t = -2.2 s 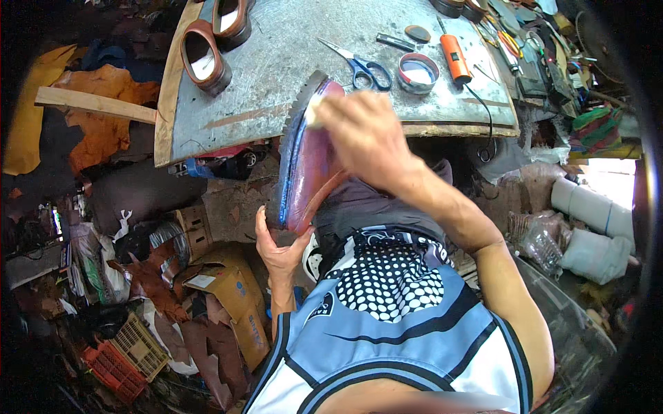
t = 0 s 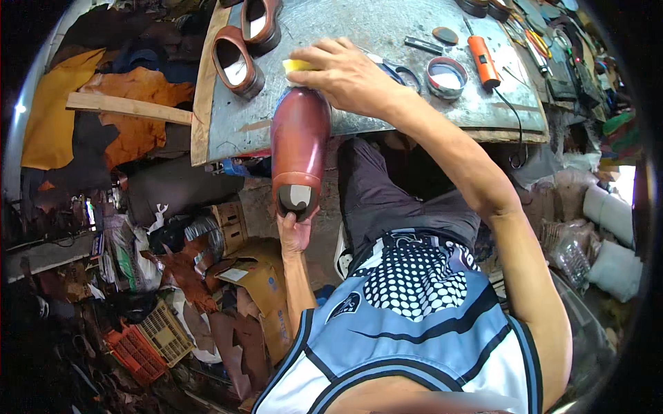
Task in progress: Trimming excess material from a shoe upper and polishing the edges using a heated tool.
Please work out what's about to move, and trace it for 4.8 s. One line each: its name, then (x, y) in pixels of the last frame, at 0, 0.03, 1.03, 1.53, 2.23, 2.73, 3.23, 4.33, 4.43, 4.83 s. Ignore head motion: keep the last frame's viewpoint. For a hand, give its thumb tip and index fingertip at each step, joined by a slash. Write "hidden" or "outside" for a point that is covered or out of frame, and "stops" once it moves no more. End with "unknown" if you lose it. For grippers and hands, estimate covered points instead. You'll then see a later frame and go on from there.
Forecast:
reddish-brown leather shoe with dark blue sole: (299, 150) (300, 150) (294, 149) (291, 144) (298, 146) (300, 142) (295, 140) (289, 146) stops
yellow sponge: (297, 69) (303, 69) (319, 86) (319, 136) (293, 93) (307, 171) (313, 194) (302, 102) (298, 172) (304, 100)
left hand: (291, 214)/(289, 186) (291, 212)/(291, 186) (268, 220)/(291, 193) (270, 210)/(290, 188) (285, 214)/(299, 191) (284, 212)/(304, 190) (275, 207)/(299, 186) (261, 205)/(296, 184) stops
right hand: (326, 83)/(299, 74) (328, 87)/(302, 78) (327, 126)/(318, 104) (329, 159)/(319, 143) (309, 136)/(295, 126) (336, 172)/(307, 155) (343, 201)/(317, 181) (318, 128)/(302, 106) (326, 197)/(302, 180) (318, 121)/(302, 105)

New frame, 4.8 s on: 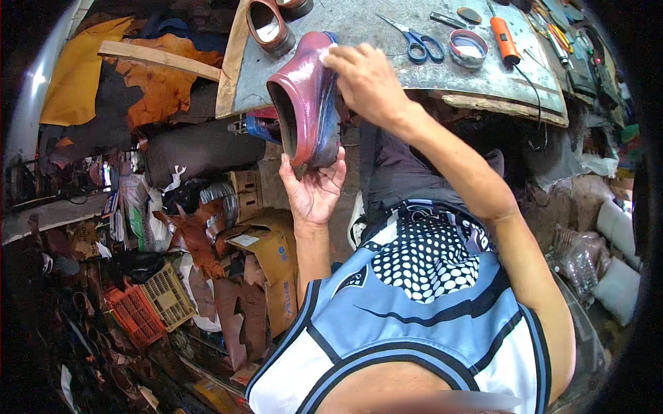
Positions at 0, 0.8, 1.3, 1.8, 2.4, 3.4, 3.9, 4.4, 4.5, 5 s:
reddish-brown leather shoe with dark blue sole: (307, 99) (308, 98) (309, 92) (304, 100) (321, 103) (319, 108) (328, 106) (342, 107) (335, 101) (344, 95)
yellow sponge: (328, 57) (318, 68) (314, 164) (325, 58) (360, 114) (327, 81) (353, 27) (358, 41) (324, 104) (320, 141)
left hand: (277, 157)/(314, 139) (283, 149)/(316, 128) (279, 151)/(310, 129) (273, 158)/(313, 135) (306, 168)/(309, 144) (315, 174)/(293, 147) (323, 173)/(292, 143) (345, 175)/(295, 142) (347, 176)/(298, 143) (348, 180)/(298, 145)
right hand: (340, 77)/(326, 61) (336, 108)/(314, 86) (339, 161)/(318, 146) (345, 85)/(325, 72) (389, 119)/(369, 97) (363, 86)/(333, 86) (368, 43)/(348, 37) (367, 72)/(353, 62) (357, 124)/(335, 116) (357, 164)/(329, 148)

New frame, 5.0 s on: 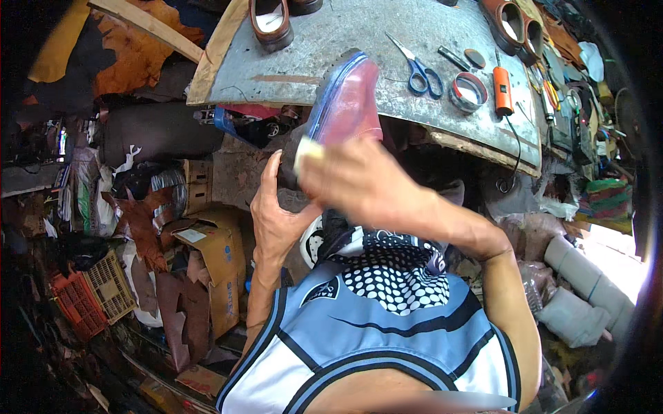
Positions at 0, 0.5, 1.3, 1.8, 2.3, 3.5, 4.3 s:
reddish-brown leather shoe with dark blue sole: (338, 110) (339, 108) (335, 126) (332, 126) (300, 115) (289, 121) (297, 106)
yellow sponge: (308, 155) (294, 162) (360, 49) (376, 48) (367, 35) (280, 57) (273, 144)
left hand: (323, 198)/(277, 152) (325, 198)/(280, 157) (318, 202)/(277, 165) (313, 199)/(279, 165) (281, 184)/(273, 153) (269, 177)/(282, 156) (263, 182)/(281, 158)
right hand: (341, 185)/(317, 166) (332, 176)/(306, 157) (378, 63)/(359, 46) (384, 64)/(368, 48) (381, 45)/(363, 25) (307, 68)/(284, 53) (311, 147)/(286, 134)

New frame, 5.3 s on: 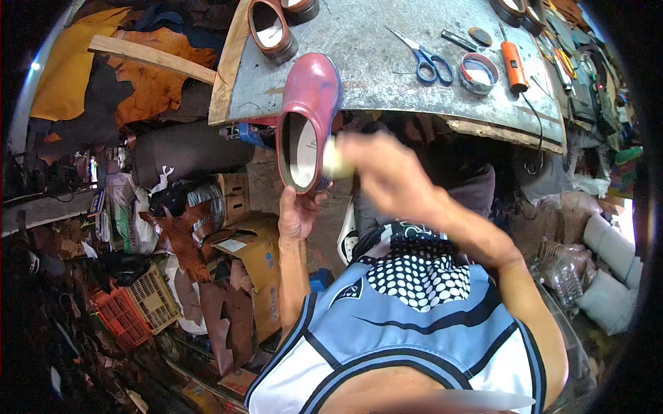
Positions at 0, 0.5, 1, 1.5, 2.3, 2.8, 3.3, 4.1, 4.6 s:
reddish-brown leather shoe with dark blue sole: (309, 120) (327, 88) (335, 81) (339, 81) (329, 87) (330, 79) (264, 76) (239, 124) (230, 140)
yellow sponge: (334, 157) (364, 130) (344, 127) (344, 117) (345, 103) (372, 62) (305, 128) (295, 126) (256, 140)
left hand: (284, 187)/(304, 166) (314, 139)/(331, 128) (287, 146)/(341, 125) (285, 147)/(339, 117) (285, 133)/(287, 118) (321, 114)/(324, 78) (297, 109)/(257, 73) (251, 123)/(225, 117) (230, 140)/(227, 134)
right hand: (362, 163)/(339, 144) (387, 134)/(367, 106) (376, 143)/(348, 115) (372, 152)/(368, 147) (378, 119)/(351, 104) (375, 66)/(371, 47) (335, 154)/(310, 129) (320, 146)/(290, 128) (287, 158)/(257, 139)

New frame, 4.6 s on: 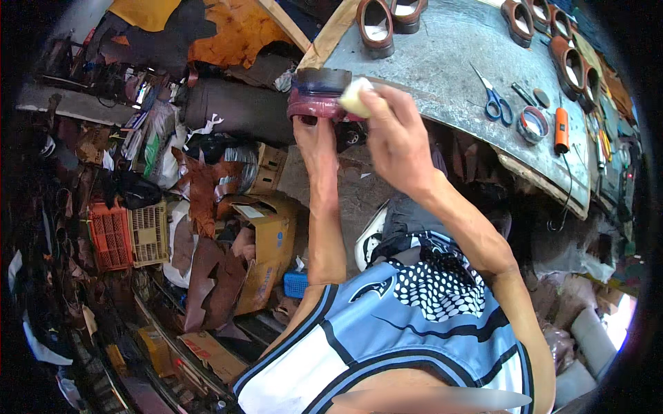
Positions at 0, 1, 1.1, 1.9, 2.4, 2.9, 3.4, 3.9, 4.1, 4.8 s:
reddish-brown leather shoe with dark blue sole: (319, 95) (325, 106) (331, 105) (323, 119) (325, 120) (329, 118) (336, 115) (358, 110) (361, 112) (352, 114)
yellow sponge: (356, 97) (375, 81) (396, 84) (435, 95) (425, 98) (428, 100) (468, 93) stops
left hand: (320, 95)/(314, 92) (296, 120)/(321, 93) (293, 118)/(320, 90) (272, 145)/(298, 110) (273, 144)/(301, 108) (277, 140)/(304, 106) (289, 128)/(321, 102) (307, 116)/(342, 94) (313, 113)/(345, 93) (311, 108)/(340, 93)
right hand: (372, 126)/(362, 95) (373, 121)/(361, 97) (395, 104)/(386, 83) (444, 111)/(440, 84) (437, 115)/(428, 87) (440, 118)/(431, 90) (473, 113)/(470, 86) (475, 109)/(473, 84) (476, 108)/(476, 84) (460, 106)/(468, 88)

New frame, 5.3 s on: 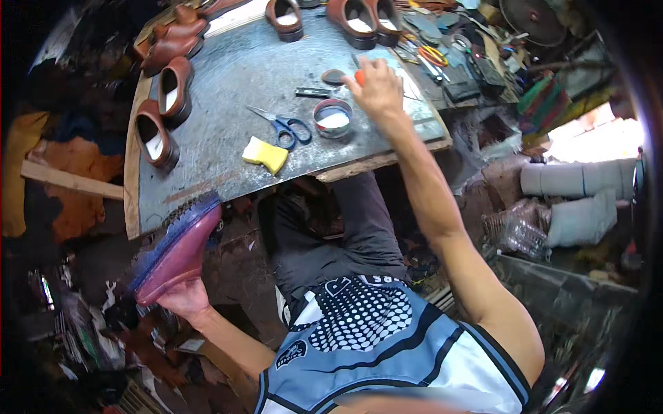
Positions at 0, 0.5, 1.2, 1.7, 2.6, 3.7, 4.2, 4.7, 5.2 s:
reddish-brown leather shoe with dark blue sole: (178, 248) (178, 234) (220, 183) (220, 183) (220, 183) (197, 179) (202, 226) (218, 224) (223, 222)
orange-handled soldering iron: (362, 77) (405, 121) (342, 237) (337, 228) (330, 247) (333, 258) (298, 277) (264, 266) (267, 259)
left hand: (141, 283)/(147, 255) (127, 249)/(141, 223) (249, 140)/(244, 131) (310, 188)/(313, 176) (286, 185)/(297, 188) (185, 164)/(177, 133) (198, 234)/(161, 225) (223, 236)/(181, 236) (229, 235)/(189, 231)
right hand: (340, 88)/(357, 74) (394, 104)/(381, 88) (332, 233)/(323, 206) (328, 238)/(328, 205) (323, 257)/(313, 236) (324, 268)/(316, 238) (287, 287)/(271, 250) (255, 272)/(235, 236) (259, 264)/(241, 231)

